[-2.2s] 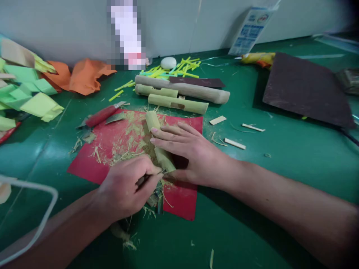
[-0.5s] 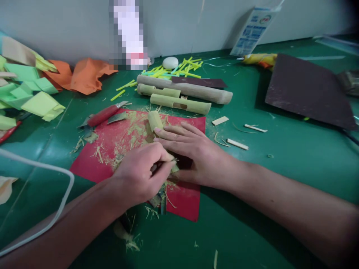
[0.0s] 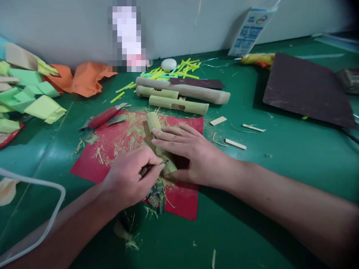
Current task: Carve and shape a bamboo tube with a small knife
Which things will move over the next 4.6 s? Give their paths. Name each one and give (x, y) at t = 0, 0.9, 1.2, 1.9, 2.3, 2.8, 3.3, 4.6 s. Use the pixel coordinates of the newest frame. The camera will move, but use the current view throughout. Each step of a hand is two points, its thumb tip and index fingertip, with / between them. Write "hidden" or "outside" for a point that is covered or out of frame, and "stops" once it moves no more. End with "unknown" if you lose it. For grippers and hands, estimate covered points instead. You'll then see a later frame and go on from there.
small folded piece of sandpaper: (163, 163) (171, 168) (176, 165) (166, 171) (162, 169) (169, 163) (167, 161) (178, 161)
left hand: (163, 162)/(161, 168) (166, 170)/(165, 178) (167, 169)/(166, 177) (165, 168)/(164, 176) (163, 166)/(161, 173) (163, 166)/(161, 173) (161, 163)/(159, 170) (168, 168)/(165, 175)

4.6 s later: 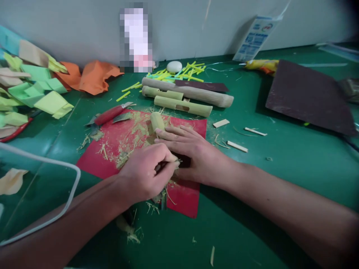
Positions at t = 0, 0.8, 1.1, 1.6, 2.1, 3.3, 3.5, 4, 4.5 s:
small folded piece of sandpaper: (178, 161) (159, 173) (164, 168) (161, 157) (158, 158) (163, 158) (167, 168) (156, 143) (148, 138)
left hand: (168, 167)/(165, 174) (162, 168)/(160, 175) (162, 165)/(159, 173) (156, 162)/(154, 167) (158, 162)/(156, 167) (161, 160)/(164, 162) (161, 161)/(165, 164) (156, 145)/(156, 144) (151, 138)/(151, 140)
right hand: (169, 169)/(149, 144) (168, 173)/(150, 144) (169, 172)/(151, 144) (169, 171)/(151, 144) (169, 171)/(152, 143) (169, 172)/(152, 143) (169, 172)/(152, 143) (174, 171)/(162, 126) (178, 171)/(165, 148)

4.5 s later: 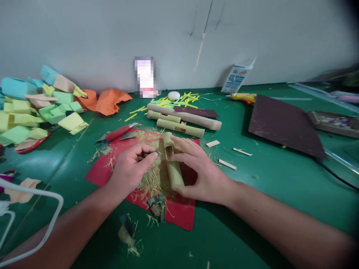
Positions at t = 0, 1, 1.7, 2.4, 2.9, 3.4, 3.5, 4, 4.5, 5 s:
small folded piece of sandpaper: (154, 153) (169, 168) (170, 172) (171, 168) (173, 174) (174, 177) (171, 163) (181, 175) (170, 180) (175, 172)
left hand: (156, 154)/(156, 155) (167, 169)/(170, 169) (169, 174)/(171, 176) (169, 172)/(170, 173) (171, 173)/(172, 175) (172, 173)/(172, 174) (170, 169)/(170, 171) (174, 176)/(173, 180) (170, 177)/(169, 181) (170, 174)/(169, 179)
right hand: (178, 183)/(167, 162) (181, 189)/(167, 160) (181, 190)/(169, 160) (181, 186)/(168, 161) (180, 187)/(167, 160) (180, 187)/(166, 161) (180, 186)/(167, 161) (181, 184)/(165, 160) (177, 188)/(166, 162) (178, 186)/(165, 161)

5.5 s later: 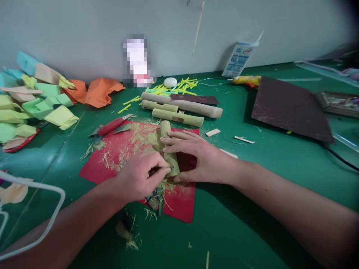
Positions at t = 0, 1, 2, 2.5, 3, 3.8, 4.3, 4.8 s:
small folded piece of sandpaper: (169, 167) (170, 170) (179, 171) (168, 174) (181, 167) (168, 171) (174, 167) (167, 158)
left hand: (168, 167)/(167, 172) (166, 172)/(167, 172) (170, 171)/(169, 177) (170, 173)/(168, 177) (171, 170)/(169, 175) (169, 169)/(167, 174) (170, 168)/(169, 174) (164, 161)/(162, 163)

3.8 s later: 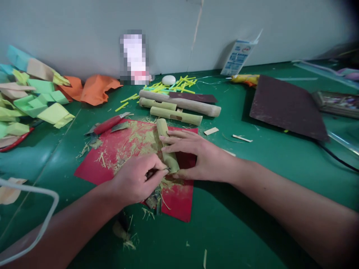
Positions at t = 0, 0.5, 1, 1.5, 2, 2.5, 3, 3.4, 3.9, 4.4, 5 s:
small folded piece of sandpaper: (167, 169) (173, 165) (166, 156) (159, 149) (161, 158) (155, 144) (165, 154) (169, 165) (170, 164) (167, 161) (169, 160)
left hand: (168, 167)/(166, 171) (169, 166)/(168, 172) (163, 159)/(161, 161) (160, 148)/(157, 147) (154, 156)/(164, 154) (156, 145)/(156, 140) (166, 159)/(165, 151) (169, 169)/(172, 160) (170, 165)/(175, 158) (166, 162)/(173, 157) (169, 165)/(176, 165)
right hand: (176, 175)/(163, 152) (175, 174)/(160, 154) (176, 172)/(158, 151) (176, 174)/(161, 152) (176, 175)/(162, 152) (174, 175)/(159, 145) (175, 174)/(159, 136) stops

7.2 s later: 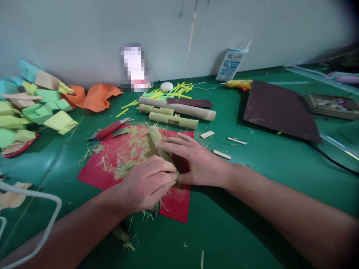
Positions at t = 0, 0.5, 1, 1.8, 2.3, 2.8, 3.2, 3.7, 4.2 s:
small folded piece of sandpaper: (175, 178) (173, 178) (172, 174) (166, 167) (167, 165) (162, 160) (158, 157) stops
left hand: (171, 178)/(177, 179) (168, 175)/(174, 177) (165, 173)/(174, 172) (163, 165)/(168, 164) (167, 168)/(170, 163) (163, 156)/(165, 157) (159, 152)/(160, 153) (159, 153)/(162, 154) (159, 155)/(157, 152)
right hand: (173, 175)/(156, 146) (174, 176)/(156, 147) (173, 176)/(156, 146) (174, 176)/(156, 146) (174, 175)/(155, 147) (173, 176)/(156, 144) (173, 176)/(156, 144) (173, 175)/(157, 144) (174, 175)/(161, 140)

